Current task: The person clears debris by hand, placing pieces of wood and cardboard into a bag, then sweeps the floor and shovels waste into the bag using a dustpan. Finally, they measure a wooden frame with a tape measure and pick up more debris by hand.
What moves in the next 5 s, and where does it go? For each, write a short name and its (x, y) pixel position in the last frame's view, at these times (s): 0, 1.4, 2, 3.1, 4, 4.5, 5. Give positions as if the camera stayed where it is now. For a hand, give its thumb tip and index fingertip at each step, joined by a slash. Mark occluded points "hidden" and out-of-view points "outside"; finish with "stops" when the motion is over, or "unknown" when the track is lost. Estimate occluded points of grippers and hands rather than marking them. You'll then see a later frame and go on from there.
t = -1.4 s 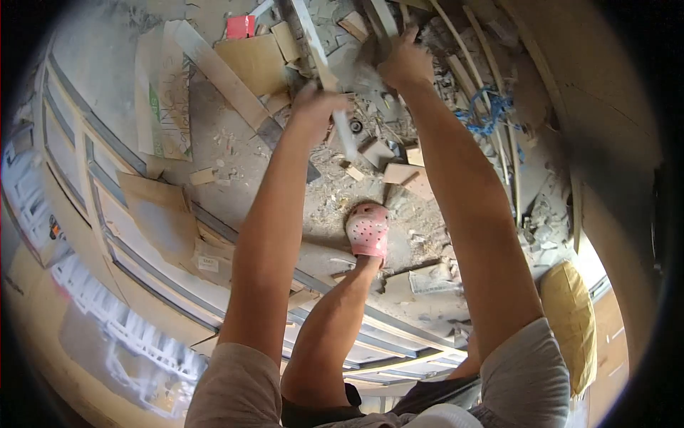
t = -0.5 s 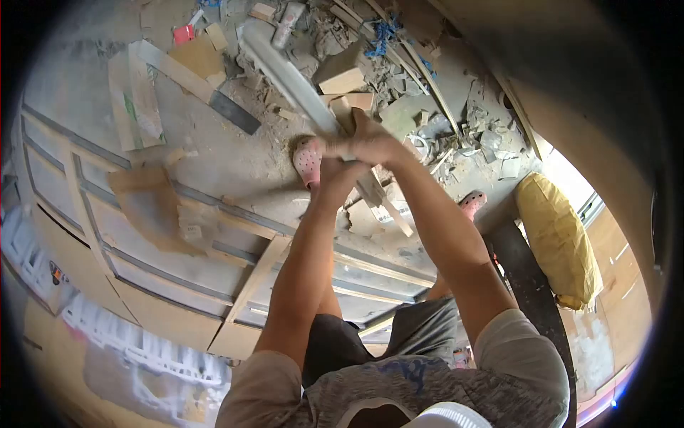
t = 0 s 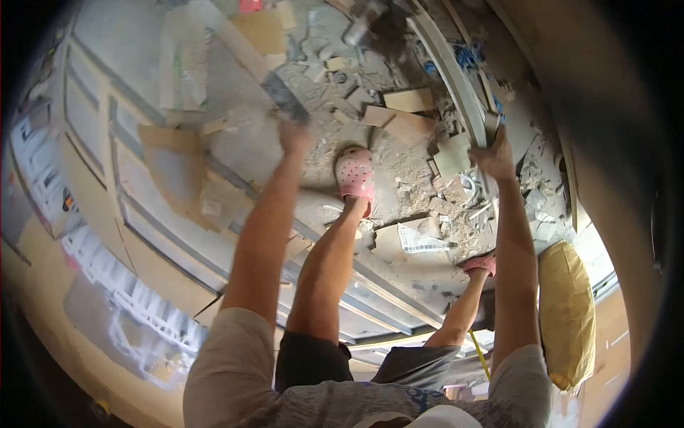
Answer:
bundle of pale wood strips: (462, 94) (206, 143) (185, 164) (257, 168) stops
flat plank with a dark end: (251, 59) (209, 185) (144, 153) hidden hidden hidden hidden
thin strips tangled with blue cord: (467, 59) (197, 78) (216, 76) hidden hidden hidden hidden
flat brown cardboard sheet: (406, 243) (406, 243) (406, 243) (424, 268) (291, 164) (304, 170) (304, 170)
left hand: (318, 120)/(299, 121) (244, 188)/(236, 167) (185, 175)/(185, 151) (317, 190)/(289, 164) (263, 257)/(247, 241) (451, 383)/(456, 371) (455, 381)/(457, 372)
right hand: (470, 145)/(487, 123) (278, 215)/(291, 161) (314, 236)/(311, 209) (458, 263)/(462, 260) (467, 370)/(474, 364) (492, 392)/(500, 387) (494, 376)/(496, 373)

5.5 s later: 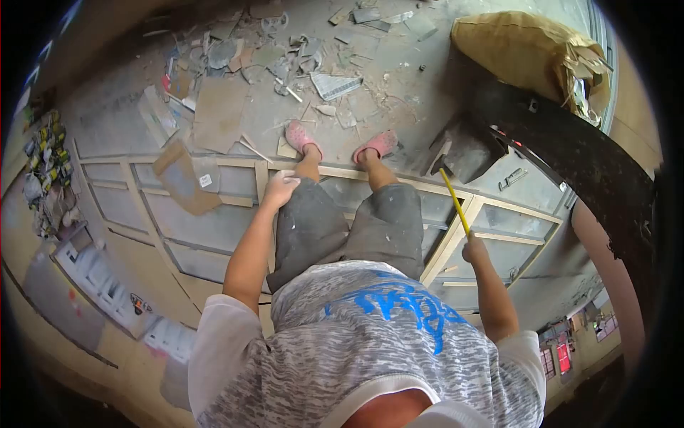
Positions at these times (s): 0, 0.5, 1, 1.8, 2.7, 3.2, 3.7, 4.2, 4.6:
yellow-handled broom: (457, 207) (369, 154) (358, 147) (409, 151) (470, 253) (469, 58) (411, 21) (329, 135) (348, 105)
long-handled metal dustpan: (468, 150) (468, 150) (468, 150) (468, 150) (408, 126) (258, 115) (297, 225) (381, 248) (382, 220)
left hand: (297, 178)/(292, 172) (225, 216)/(224, 214) (233, 190)/(234, 185) (454, 168)/(452, 148) (478, 190)/(454, 195) (207, 255)/(196, 267) outside/(287, 424) outside/(376, 421) (377, 414)/(389, 406)
right hand: (468, 242)/(471, 230) (359, 159)/(364, 156) (355, 161)/(359, 144) (425, 191)/(426, 164) (463, 282)/(469, 269) (462, 69)/(464, 71) (426, 38)/(426, 34) (334, 143)/(328, 142) (356, 116)/(357, 111)

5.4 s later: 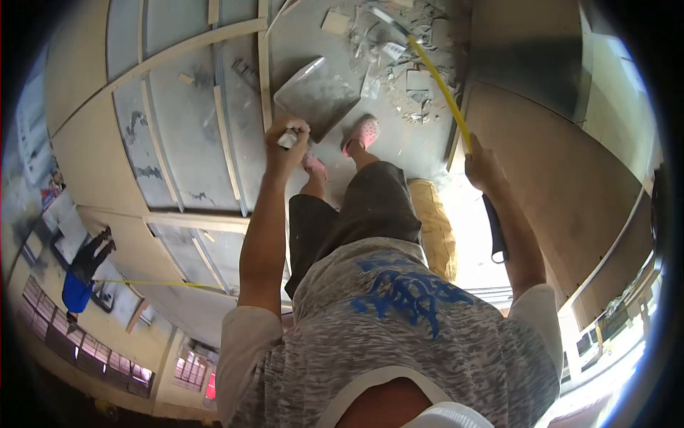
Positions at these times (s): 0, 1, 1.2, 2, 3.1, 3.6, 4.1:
yellow-handled broom: (454, 110) (493, 76) (493, 70) (452, 115) (425, 192) (397, 169) (418, 145)
long-handled metal dustpan: (316, 98) (393, 83) (376, 86) (379, 64) (352, 39) (356, 43) (385, 51)
left hand: (303, 124)/(300, 126) (336, 113)/(340, 115) (338, 125)/(339, 129) (375, 82)/(375, 80) (303, 83)/(302, 78) (310, 92)/(311, 86) (327, 84)/(321, 86)
right hand: (466, 149)/(468, 132) (493, 82)/(494, 81) (494, 72)/(493, 72) (461, 125)/(460, 120) (421, 199)/(423, 198) (396, 199)/(401, 201) (405, 165)/(408, 160)

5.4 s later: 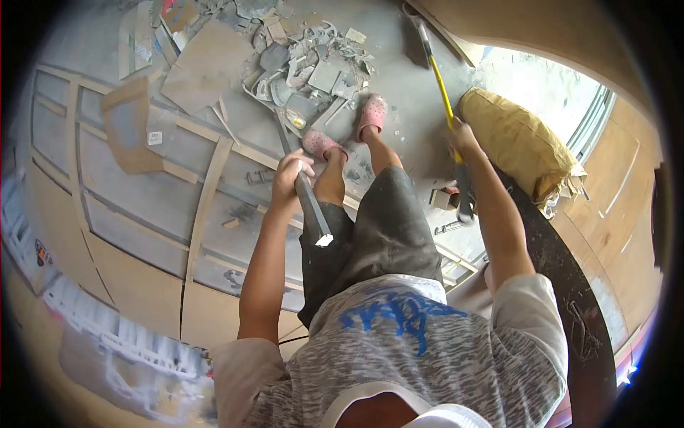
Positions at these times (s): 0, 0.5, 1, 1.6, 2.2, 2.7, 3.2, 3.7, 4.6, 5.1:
yellow-handled broom: (448, 110) (378, 142) (446, 76) (392, 152) (466, 177) (370, 176) (434, 176) (462, 26) (502, 21) (502, 21)
long-handled metal dustpan: (297, 94) (284, 95) (284, 98) (288, 99) (290, 116) (281, 110) (285, 114) (283, 108) (396, 128) (497, 206)
left hand: (307, 171)/(305, 166) (299, 176)/(289, 177) (295, 176)/(286, 179) (297, 156)/(306, 160) (276, 176)/(273, 185) (267, 161)/(267, 163) (254, 178)/(252, 159) (268, 191)/(258, 194) (374, 315)/(371, 321) (534, 392)/(533, 378)
right hand: (445, 129)/(444, 124) (400, 163)/(394, 153) (474, 106)/(476, 101) (411, 164)/(408, 150) (470, 190)/(469, 188) (375, 188)/(376, 179) (449, 182)/(445, 182) (488, 17)/(484, 9) (340, 264)/(367, 241) (507, 380)/(499, 379)

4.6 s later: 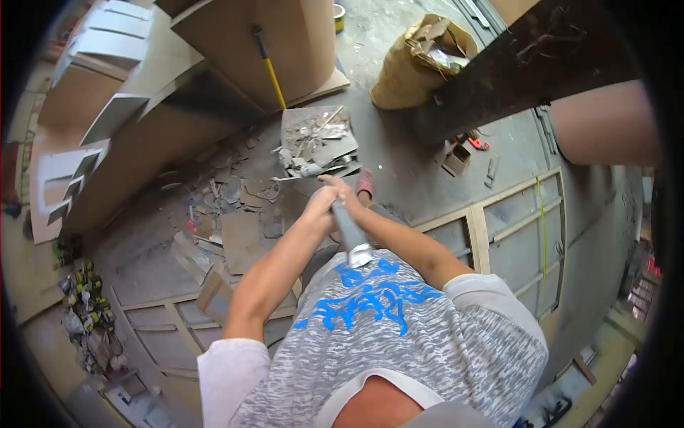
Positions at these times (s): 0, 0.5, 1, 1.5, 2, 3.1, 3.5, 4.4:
long-handled metal dustpan: (318, 141) (377, 96) (392, 97) (392, 142) (380, 171) (380, 191) stops
yellow-brown debris sack: (422, 64) (422, 64) (419, 46) (405, 46) (405, 46) (414, 42) (397, 52) (396, 58)
left hand: (341, 187)/(339, 189) (386, 59)/(386, 65) (395, 39)/(398, 36) (376, 118)/(378, 114) (362, 123)/(364, 120) (401, 8)/(398, 9) (359, 27)/(358, 26) (385, 13)/(378, 16)
right hand: (324, 196)/(323, 175) (460, 91)/(466, 101) (438, 79)/(444, 91) (398, 152)/(402, 155) (381, 191)/(381, 193) (402, 35)/(401, 44) (422, 68)/(422, 71) (451, 73)/(450, 75)

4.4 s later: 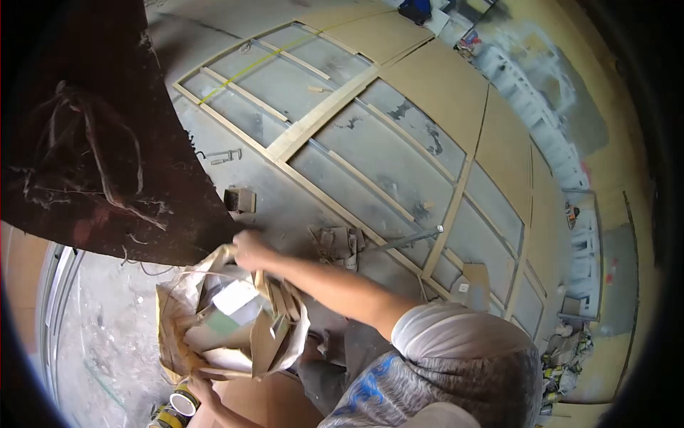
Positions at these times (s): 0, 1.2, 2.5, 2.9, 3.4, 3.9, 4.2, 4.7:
yellow-brown debris sack: (233, 319) (256, 289) stops
left hand: (192, 367)/(203, 372) (300, 369)/(300, 371) (435, 161)/(420, 150) (428, 248)/(406, 254) (391, 255)/(373, 259) (395, 237)/(375, 248) (336, 171)/(317, 181) (284, 105)/(277, 112)
right hand: (241, 250)/(240, 249) (406, 233)/(410, 222) (434, 191)/(428, 192) (435, 184)/(432, 183) (419, 138)/(415, 139) (397, 78)/(390, 77) (339, 66)/(330, 66) (255, 63)/(250, 64)

